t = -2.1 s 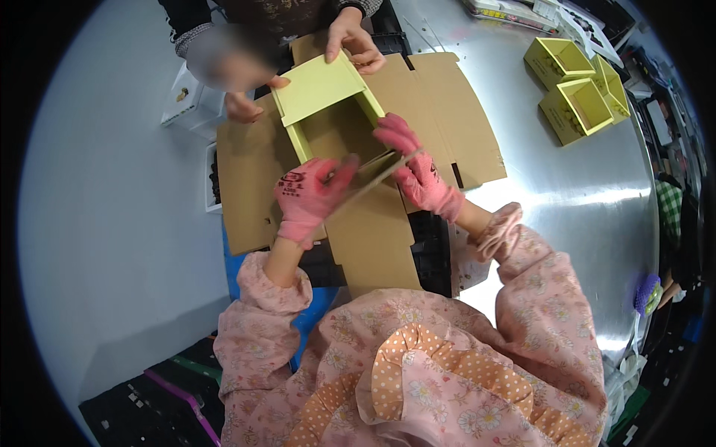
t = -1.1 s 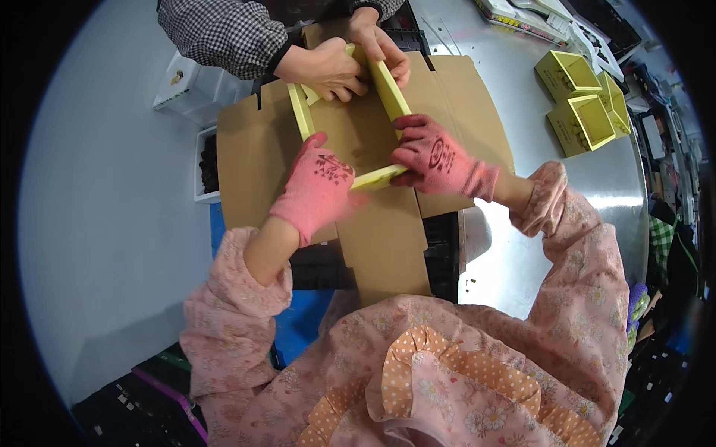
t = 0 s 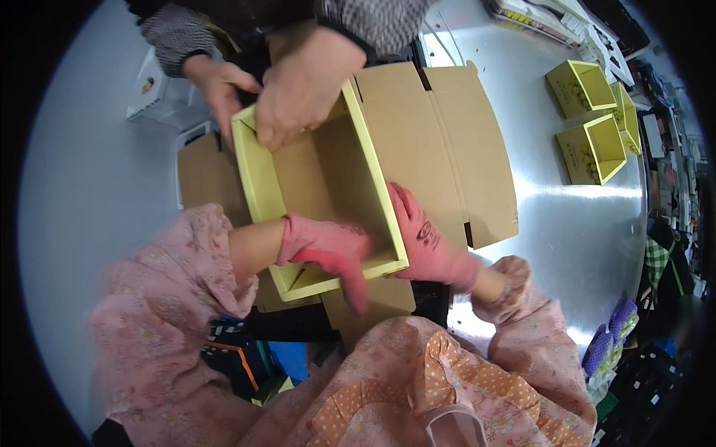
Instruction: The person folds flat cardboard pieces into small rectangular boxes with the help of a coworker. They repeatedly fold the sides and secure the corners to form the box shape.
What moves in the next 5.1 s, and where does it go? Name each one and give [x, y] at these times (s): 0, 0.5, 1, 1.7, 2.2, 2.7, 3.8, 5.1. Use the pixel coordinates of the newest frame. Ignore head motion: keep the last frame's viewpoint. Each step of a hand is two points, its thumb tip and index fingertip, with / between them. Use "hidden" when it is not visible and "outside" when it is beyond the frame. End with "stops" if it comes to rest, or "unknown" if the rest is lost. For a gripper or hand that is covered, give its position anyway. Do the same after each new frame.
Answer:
yellow cardboard box: [320, 188] [334, 193] [357, 196] [347, 171] [333, 171] [326, 191] [624, 169] [624, 169]
yellow cardboard box: [408, 156] [408, 156] [408, 156] [408, 156] [408, 156] [408, 156] [348, 207] [349, 200]
left hand: [353, 313]/[385, 269] [285, 311]/[260, 283] [303, 265]/[297, 236] [318, 239]/[267, 199] [364, 306]/[371, 233] [390, 301]/[420, 246] [223, 247]/[198, 247] [294, 224]/[246, 220]
right hand: [375, 262]/[379, 181] [366, 318]/[354, 271] [367, 307]/[334, 266] [379, 271]/[356, 260] [420, 270]/[456, 201] [417, 258]/[411, 207] [495, 199]/[506, 195] [440, 206]/[474, 185]

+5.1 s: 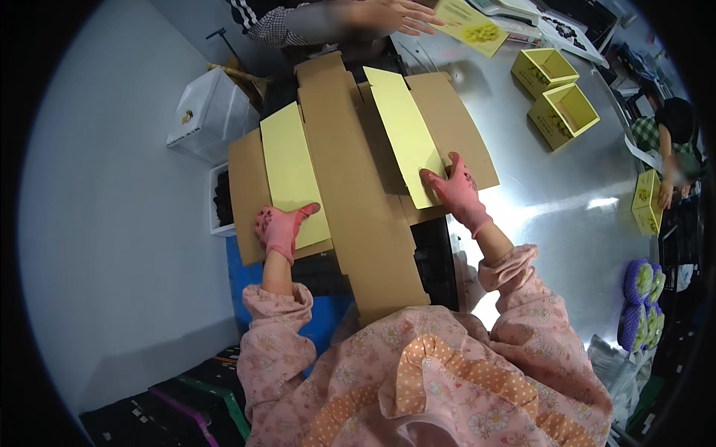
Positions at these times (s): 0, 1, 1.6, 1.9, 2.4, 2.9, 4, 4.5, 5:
yellow cardboard box: [352, 173] [344, 174] [339, 165] [330, 145] [333, 143] [328, 147] [334, 160] [331, 190] [322, 189]
left hand: [313, 207]/[273, 210] [340, 214]/[335, 188] [317, 193]/[308, 174] [341, 205]/[331, 170] [366, 198]/[334, 197] [296, 178]/[315, 166] [367, 222]/[361, 167] [369, 252]/[384, 225] [344, 259]/[357, 256]
right hand: [424, 172]/[452, 156] [379, 185]/[364, 175] [382, 210]/[389, 181] [347, 187]/[357, 163] [428, 267]/[394, 264] [369, 136]/[371, 116] [375, 204]/[380, 162] [381, 214]/[381, 173] [373, 214]/[372, 170]

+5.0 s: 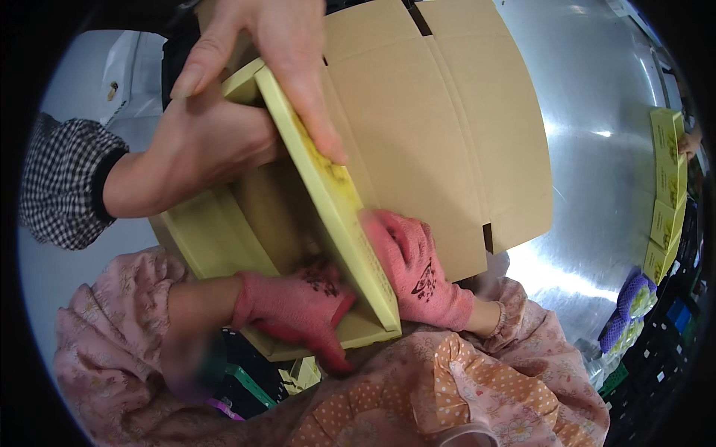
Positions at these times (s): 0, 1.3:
yellow cardboard box: [285, 218] [313, 204]
left hand: [335, 366]/[348, 322] [301, 315]/[295, 251]
right hand: [368, 272]/[365, 213] [352, 344]/[337, 290]

